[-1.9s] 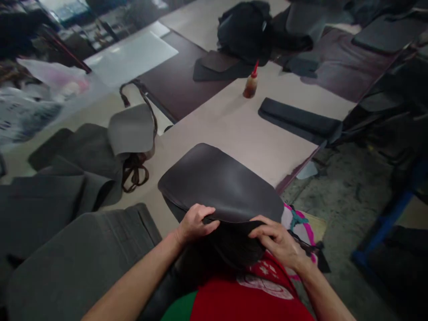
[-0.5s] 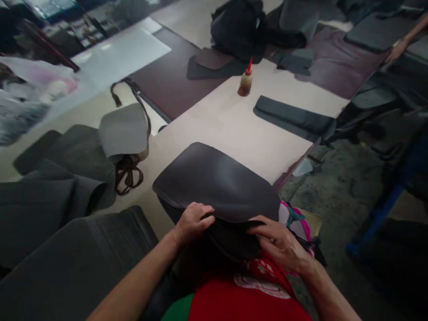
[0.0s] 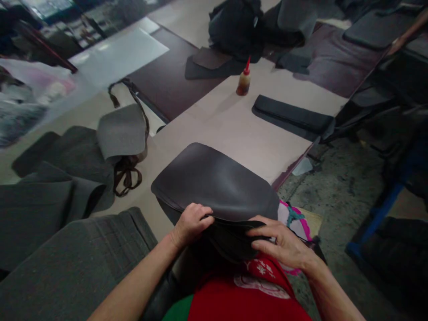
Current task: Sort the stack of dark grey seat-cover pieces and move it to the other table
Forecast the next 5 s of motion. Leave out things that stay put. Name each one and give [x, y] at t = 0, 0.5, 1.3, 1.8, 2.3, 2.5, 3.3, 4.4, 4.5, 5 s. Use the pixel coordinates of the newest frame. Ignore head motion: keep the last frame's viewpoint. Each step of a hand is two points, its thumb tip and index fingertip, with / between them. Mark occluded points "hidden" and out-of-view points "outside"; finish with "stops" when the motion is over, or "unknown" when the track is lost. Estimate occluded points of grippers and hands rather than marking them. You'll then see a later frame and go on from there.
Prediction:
stack of dark grey seat-cover pieces: [215, 196] [215, 197] [215, 196] [215, 195] [215, 195] [215, 194] [220, 193] [221, 193] [223, 194] [231, 198]
left hand: [208, 220]/[213, 220] [208, 220]/[214, 220] [208, 220]/[213, 218] [209, 219]/[214, 217] [212, 221]/[221, 220] [213, 218]/[220, 217] [218, 213]/[224, 209] stops
right hand: [254, 244]/[245, 241] [259, 228]/[247, 227] [255, 240]/[248, 241] [256, 227]/[254, 232] [261, 224]/[252, 230] [260, 231]/[251, 227] [264, 225]/[257, 223] [266, 220]/[256, 219] [266, 222]/[257, 219] [270, 223]/[261, 220]

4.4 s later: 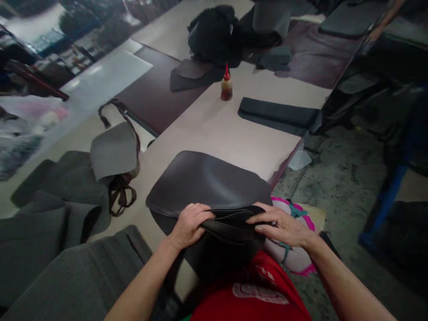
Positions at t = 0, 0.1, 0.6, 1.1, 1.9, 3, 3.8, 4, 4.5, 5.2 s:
stack of dark grey seat-cover pieces: [210, 203] [212, 204] [219, 207] [224, 206] [218, 205] [220, 203] [219, 202] stops
right hand: [256, 227]/[246, 226] [255, 229]/[247, 226] [260, 229]/[251, 226] [257, 214]/[253, 219] [252, 210]/[250, 213] [261, 236]/[250, 225] [259, 234]/[252, 228] [259, 234]/[252, 229] [258, 224]/[253, 226] [261, 231]/[255, 228]

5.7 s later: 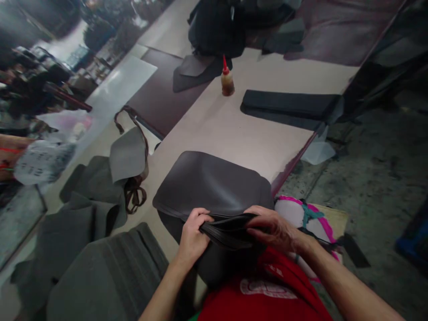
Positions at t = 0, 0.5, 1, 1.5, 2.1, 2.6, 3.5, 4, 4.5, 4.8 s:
right hand: [251, 233]/[245, 233] [266, 236]/[242, 232] [254, 240]/[246, 239] [252, 246]/[248, 241] [252, 244]/[246, 240] [253, 228]/[242, 226] [253, 244]/[246, 239] [256, 231]/[245, 233] [253, 246]/[246, 240] [254, 245]/[246, 240]

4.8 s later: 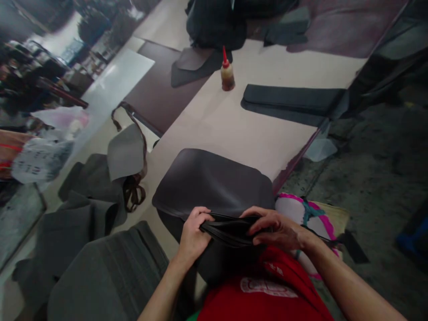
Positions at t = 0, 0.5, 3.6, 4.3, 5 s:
stack of dark grey seat-cover pieces: [215, 203] [215, 202] [209, 190] [209, 205] [209, 204]
left hand: [208, 226]/[214, 223] [208, 226]/[214, 223] [218, 216]/[219, 215] [221, 215]/[221, 210] [223, 226]/[226, 214]
right hand: [255, 246]/[248, 240] [256, 246]/[250, 239] [250, 181]/[249, 166] [248, 202]/[247, 193] [256, 216]/[250, 209]

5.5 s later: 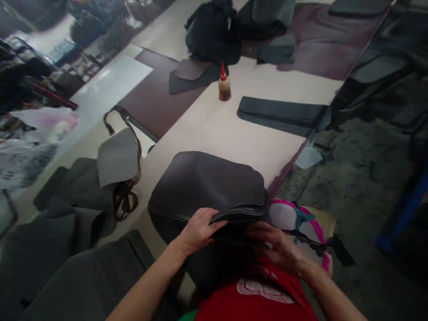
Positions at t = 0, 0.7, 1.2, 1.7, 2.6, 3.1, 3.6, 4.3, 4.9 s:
right hand: [254, 245]/[242, 237] [255, 241]/[250, 247] [249, 217]/[248, 222] [252, 217]/[251, 217] [255, 229]/[257, 239] [251, 218]/[254, 228] [257, 243]/[251, 243] [251, 221]/[254, 230] [257, 245]/[251, 241]

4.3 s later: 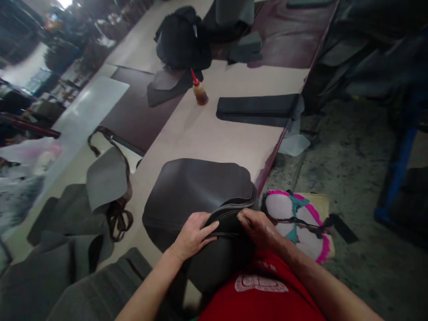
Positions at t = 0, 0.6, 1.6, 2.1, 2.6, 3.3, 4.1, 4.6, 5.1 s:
stack of dark grey seat-cover pieces: [200, 214] [201, 214] [201, 213] [201, 213] [201, 213] [201, 213] [205, 217] [203, 227] [197, 224]
left hand: [214, 236]/[219, 223] [215, 237]/[220, 223] [215, 239]/[221, 224] [215, 237]/[220, 225] [216, 238]/[222, 227] [216, 238]/[221, 228] [216, 232]/[217, 217] [215, 230]/[217, 215] [213, 234]/[214, 220]
right hand: [240, 218]/[244, 226] [247, 240]/[241, 237] [242, 238]/[237, 244] [233, 220]/[238, 223] [246, 241]/[236, 237] [233, 217]/[237, 224] [231, 218]/[234, 219] [229, 220]/[235, 183] [231, 229]/[230, 202]

